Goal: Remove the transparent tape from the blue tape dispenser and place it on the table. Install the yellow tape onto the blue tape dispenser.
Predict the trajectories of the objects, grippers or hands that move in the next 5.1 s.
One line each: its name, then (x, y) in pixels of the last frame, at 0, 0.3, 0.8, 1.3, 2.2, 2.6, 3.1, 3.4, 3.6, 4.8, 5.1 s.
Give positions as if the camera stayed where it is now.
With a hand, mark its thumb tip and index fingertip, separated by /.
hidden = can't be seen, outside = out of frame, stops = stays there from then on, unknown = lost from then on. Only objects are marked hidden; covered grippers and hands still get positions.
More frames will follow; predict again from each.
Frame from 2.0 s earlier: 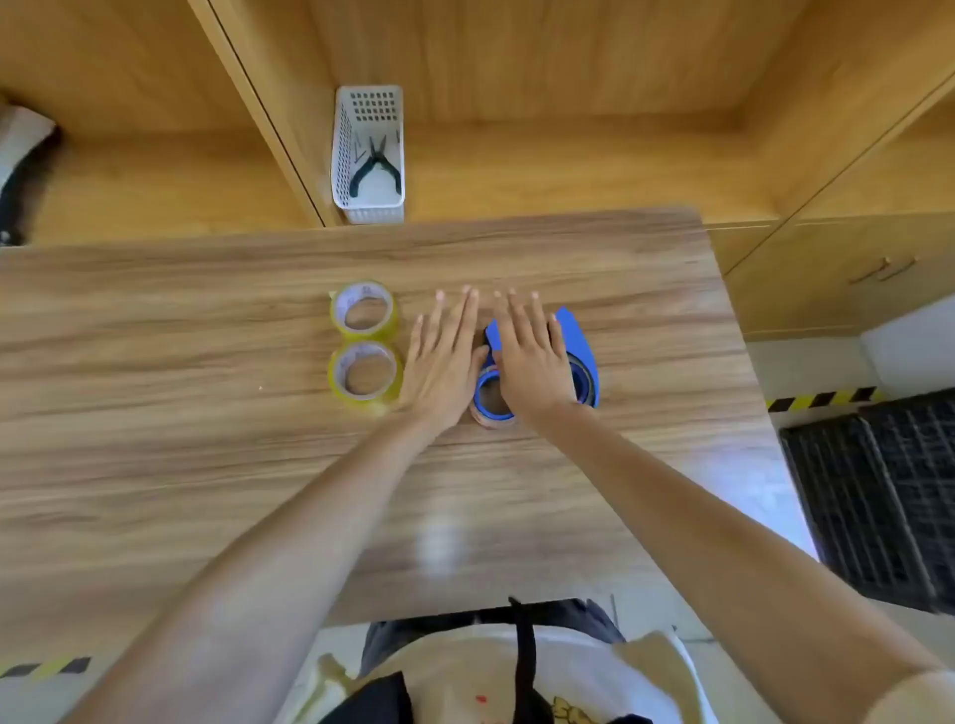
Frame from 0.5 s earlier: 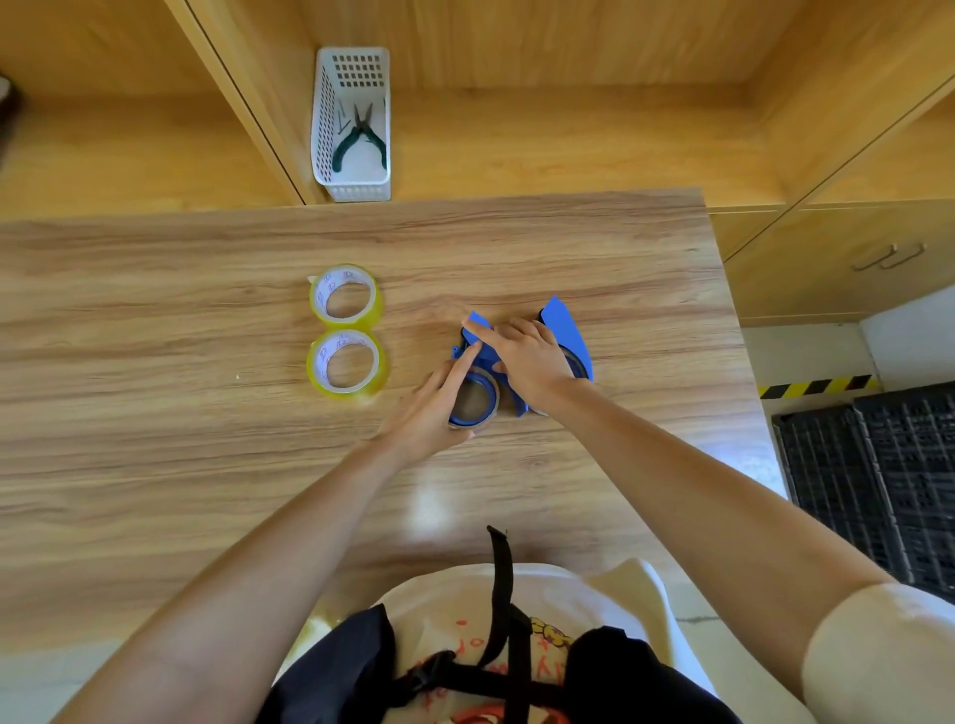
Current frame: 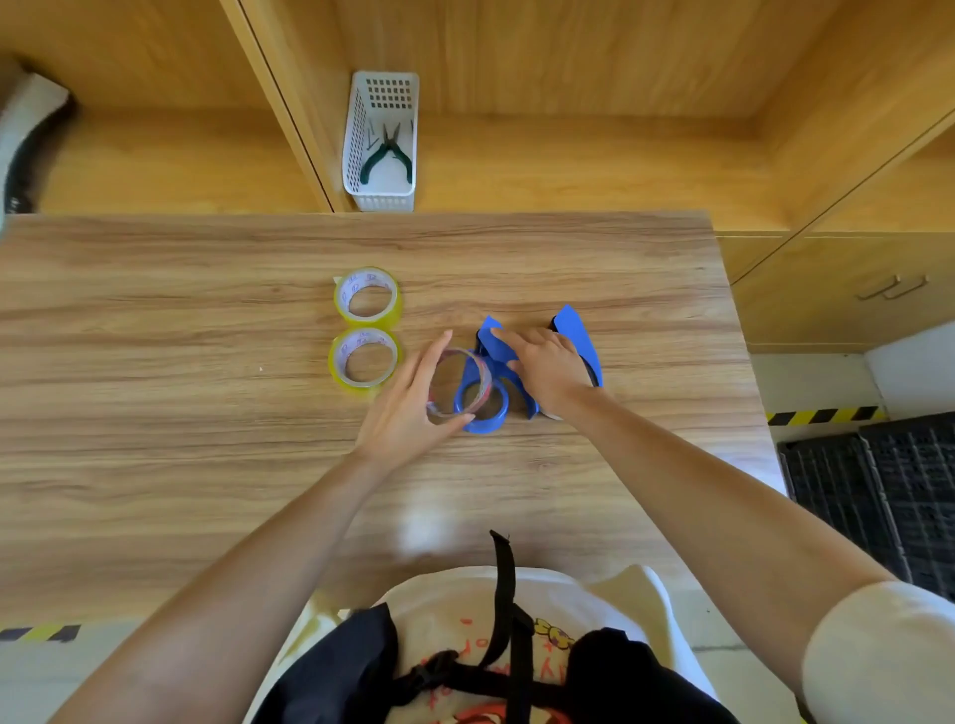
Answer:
blue tape dispenser: (573, 358) (573, 358) (573, 358) (569, 368) (571, 361) (582, 365) (582, 369) (575, 367) (592, 360) stops
thin transparent tape roll with reddish core: (457, 384) (408, 437) (393, 466) (385, 463) stops
transparent tape roll with white core: (564, 390) (564, 390) (564, 390) (564, 390) (574, 384) (587, 385) (579, 370) (500, 403) (453, 424) (378, 466) (379, 462)
left hand: (473, 414)/(446, 331) (426, 475)/(408, 401) (413, 510)/(394, 427) (516, 407)/(504, 338) (586, 408)/(559, 343) (596, 419)/(582, 344) (586, 411)/(568, 328) (514, 443)/(490, 359) (468, 463)/(441, 385) (376, 448)/(373, 412) (357, 387)/(355, 359)
right hand: (515, 360)/(499, 325) (515, 375)/(485, 370) (513, 378)/(483, 378) (573, 345)/(549, 293) (593, 362)/(578, 318) (624, 356)/(596, 314) (635, 364)/(593, 333) (589, 377)/(567, 381) (544, 381)/(540, 391) (473, 382)/(463, 402) (494, 368)/(460, 368)

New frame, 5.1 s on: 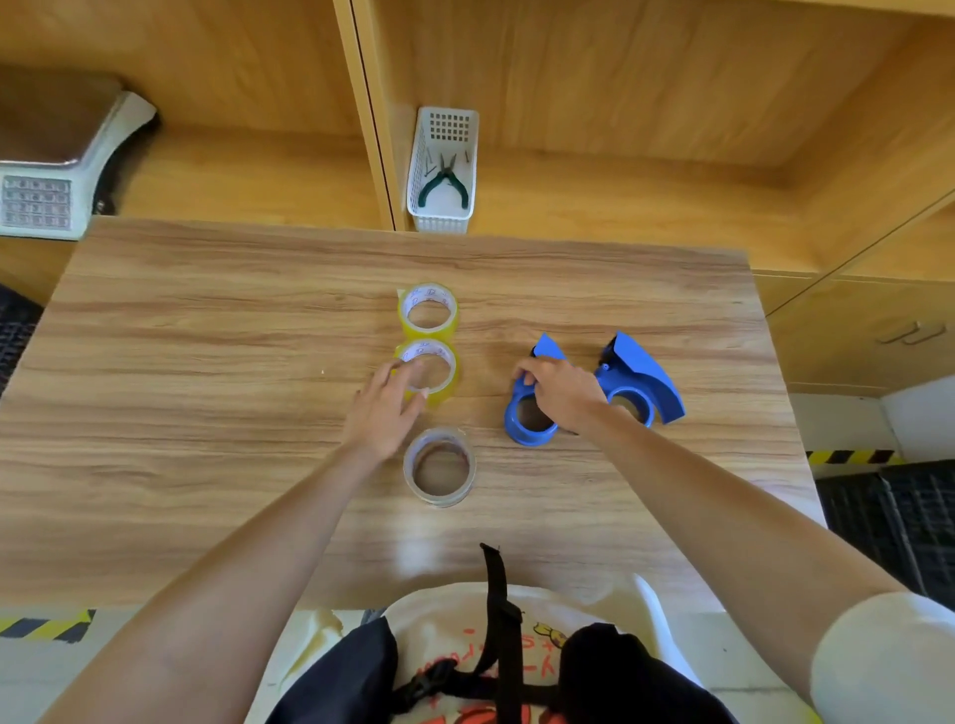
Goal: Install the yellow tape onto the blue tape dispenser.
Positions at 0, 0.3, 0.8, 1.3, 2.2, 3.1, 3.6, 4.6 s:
blue tape dispenser: (540, 394) (543, 390) (544, 392) (552, 388) (556, 379) (554, 382) stops
yellow tape roll: (427, 369) (429, 370) (436, 368) (522, 377) (538, 401) stops
yellow tape roll: (428, 312) (428, 312) (428, 312) (428, 312) (428, 312) (428, 312) (430, 310) (497, 316)
left hand: (422, 393)/(419, 367) (432, 406)/(435, 368) (430, 397)/(448, 380) (524, 409)/(535, 389) (532, 454)/(543, 438) (553, 399)/(535, 391) (421, 339)/(432, 311) (483, 350)/(503, 331)
right hand: (552, 383)/(517, 381) (562, 363)/(531, 353) (553, 357)/(537, 343) (567, 363)/(557, 335) (568, 387)/(586, 397) (552, 365)/(571, 375) (521, 340)/(511, 320) (533, 339)/(519, 324)

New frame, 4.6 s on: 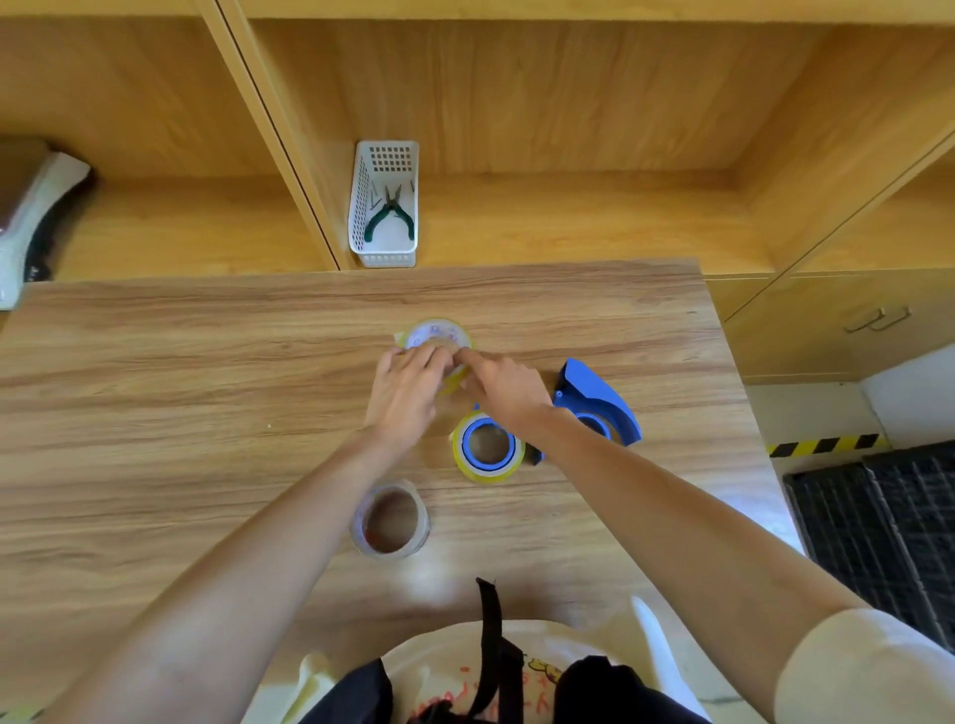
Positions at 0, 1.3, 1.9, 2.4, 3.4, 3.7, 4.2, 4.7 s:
yellow tape roll: (437, 355) (599, 433) (612, 443) (611, 443) (598, 442) stops
left hand: (424, 393)/(442, 373) (564, 453)/(607, 442) (580, 457)/(617, 446) (578, 459)/(616, 446) (554, 465)/(487, 388) (543, 455)/(483, 387) (530, 432)/(473, 385) (433, 418)/(457, 416)
right hand: (474, 378)/(460, 362) (618, 448)/(612, 428) (616, 457)/(620, 445) (626, 451)/(625, 437) (583, 465)/(630, 398) (575, 473)/(627, 406) (566, 448)/(598, 401) (508, 436)/(523, 381)

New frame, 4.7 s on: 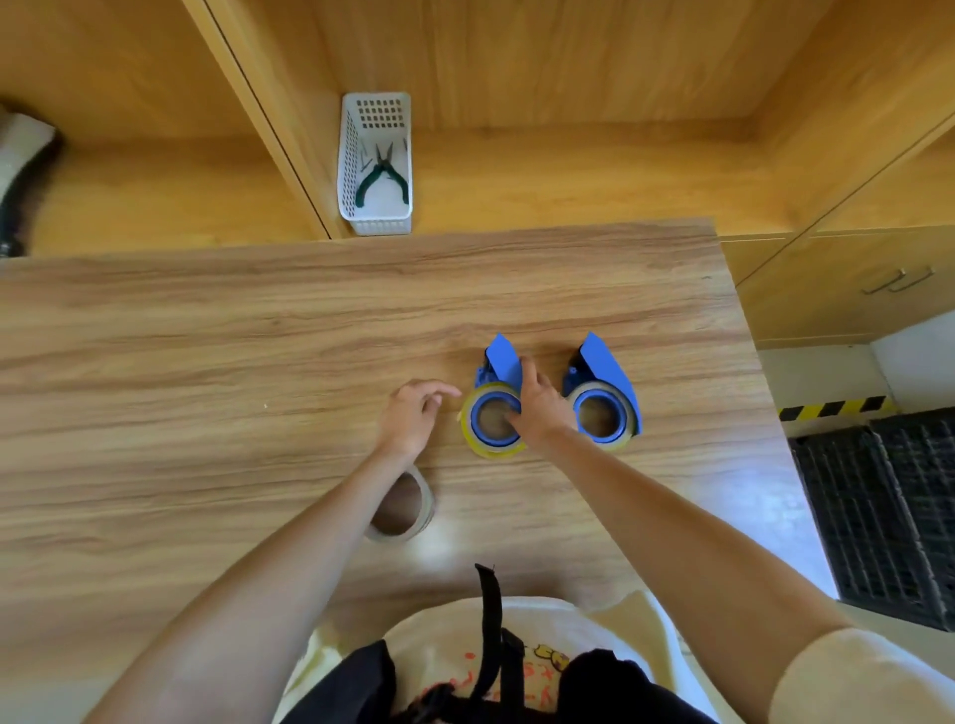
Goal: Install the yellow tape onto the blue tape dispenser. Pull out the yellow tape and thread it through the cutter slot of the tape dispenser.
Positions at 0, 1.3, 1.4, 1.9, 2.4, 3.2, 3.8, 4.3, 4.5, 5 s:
blue tape dispenser: (500, 390) (512, 358) (510, 361) (504, 383) (511, 386) (523, 393) (515, 404) (527, 413) (530, 419) (528, 422)
yellow tape roll: (494, 419) (498, 389) (496, 391) (500, 422) (508, 436) (510, 445) (507, 457) (514, 460) stops
left hand: (435, 396)/(460, 394) (509, 421)/(519, 387) (510, 420)/(516, 388) (523, 444)/(517, 416) (535, 463)/(521, 434) (522, 430)/(534, 465) (519, 418)/(528, 445) (512, 402)/(532, 465) (525, 402)/(536, 463) (527, 409)/(535, 461)
right hand: (513, 413)/(528, 356) (512, 380)/(520, 339) (522, 376)/(520, 346) (478, 434)/(488, 383) (517, 382)/(522, 387) (528, 385)/(542, 399) (524, 393)/(536, 408) (536, 396)/(542, 404) (548, 396)/(553, 407) (550, 396)/(556, 408)

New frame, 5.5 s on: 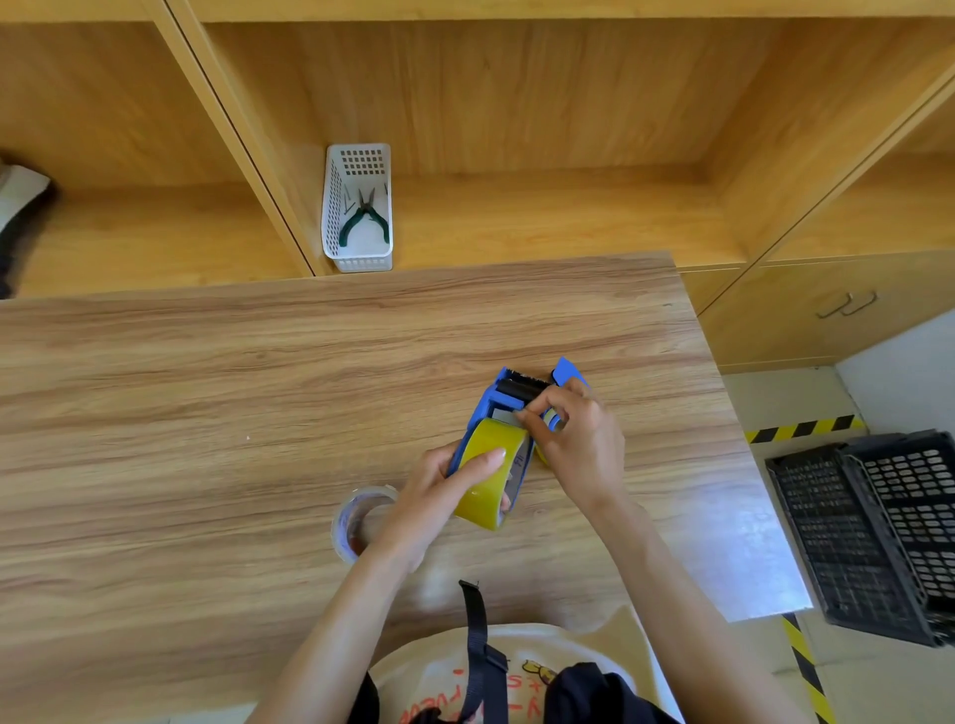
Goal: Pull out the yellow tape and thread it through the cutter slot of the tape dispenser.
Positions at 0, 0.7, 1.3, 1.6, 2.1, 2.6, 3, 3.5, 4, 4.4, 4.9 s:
blue tape dispenser: (500, 430) (516, 416) (506, 424) (502, 422) (500, 427) (503, 436) (514, 449) (510, 447) (508, 442) (506, 437) (514, 434)
yellow tape roll: (491, 473) (503, 467) (491, 476) (491, 475) (492, 479) (492, 487) (500, 504) (501, 503) (497, 500) (491, 491) (503, 489)
left hand: (503, 449)/(508, 479) (514, 496)/(526, 468) (497, 440)/(520, 485) (500, 457)/(518, 475) (512, 474)/(522, 472) (507, 444)/(527, 483) (524, 482)/(537, 497) (519, 527)/(536, 493) (511, 461)/(537, 504) (510, 446)/(515, 508) (520, 487)/(533, 496)
right hand: (521, 410)/(535, 423) (540, 400)/(546, 413) (522, 404)/(534, 417) (521, 401)/(531, 414) (520, 406)/(530, 420) (515, 410)/(522, 421) (538, 384)/(538, 389) (542, 375)/(542, 382) (543, 347)/(554, 357) (556, 347)/(563, 354) (556, 337)/(564, 345)

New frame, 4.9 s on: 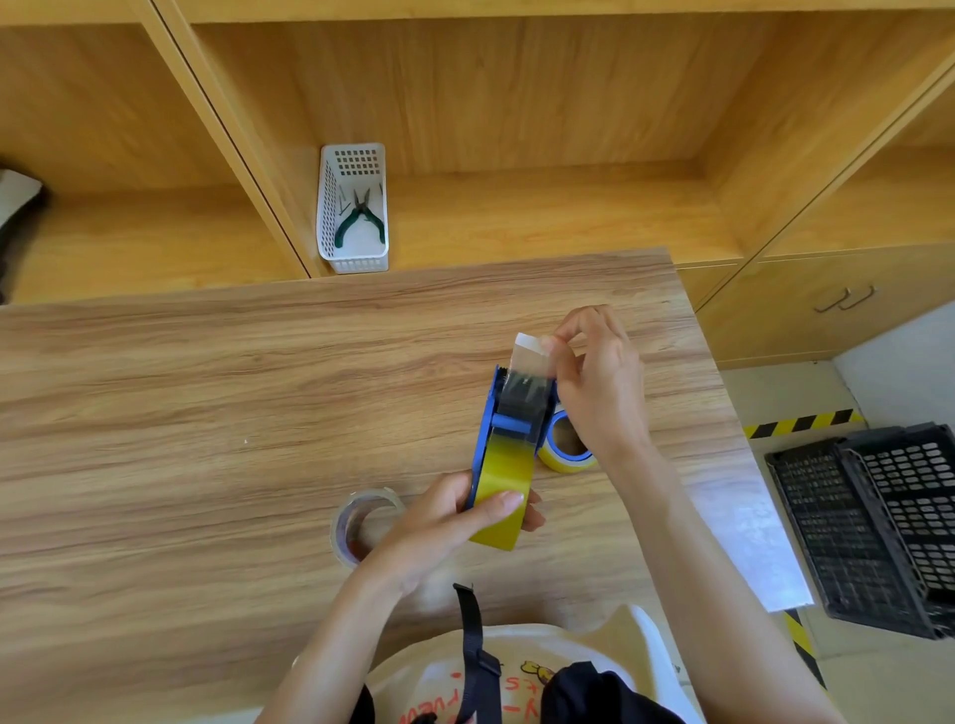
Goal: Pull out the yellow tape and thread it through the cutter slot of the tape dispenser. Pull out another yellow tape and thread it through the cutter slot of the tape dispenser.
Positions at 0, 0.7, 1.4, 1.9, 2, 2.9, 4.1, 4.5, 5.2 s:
blue tape dispenser: (512, 436) (493, 422) (486, 421) (487, 427) (487, 425) (472, 415) stops
blue tape dispenser: (570, 418) (570, 418) (570, 418) (570, 418) (570, 418) (570, 418) (569, 411) (570, 413) (572, 371)
yellow tape roll: (501, 491) (473, 474) (472, 474) (474, 458) (476, 455) (469, 446) stops
yellow tape roll: (569, 442) (569, 442) (569, 442) (569, 442) (569, 442) (569, 442) (567, 437) (567, 438) (553, 407)
left hand: (518, 489)/(532, 497) (485, 451)/(505, 489) (470, 428)/(500, 482) (447, 410)/(467, 433) (452, 411)/(473, 428) (454, 447)/(455, 432) (419, 413)/(432, 397) (432, 438)/(456, 431) (540, 419)/(543, 407)
right hand: (552, 337)/(561, 345) (528, 370)/(523, 379) (524, 357)/(507, 377) (478, 415)/(499, 411) (479, 412)/(496, 410) (468, 407)/(490, 380) (575, 403)/(581, 363) (586, 429)/(593, 412) (568, 405)/(563, 389)

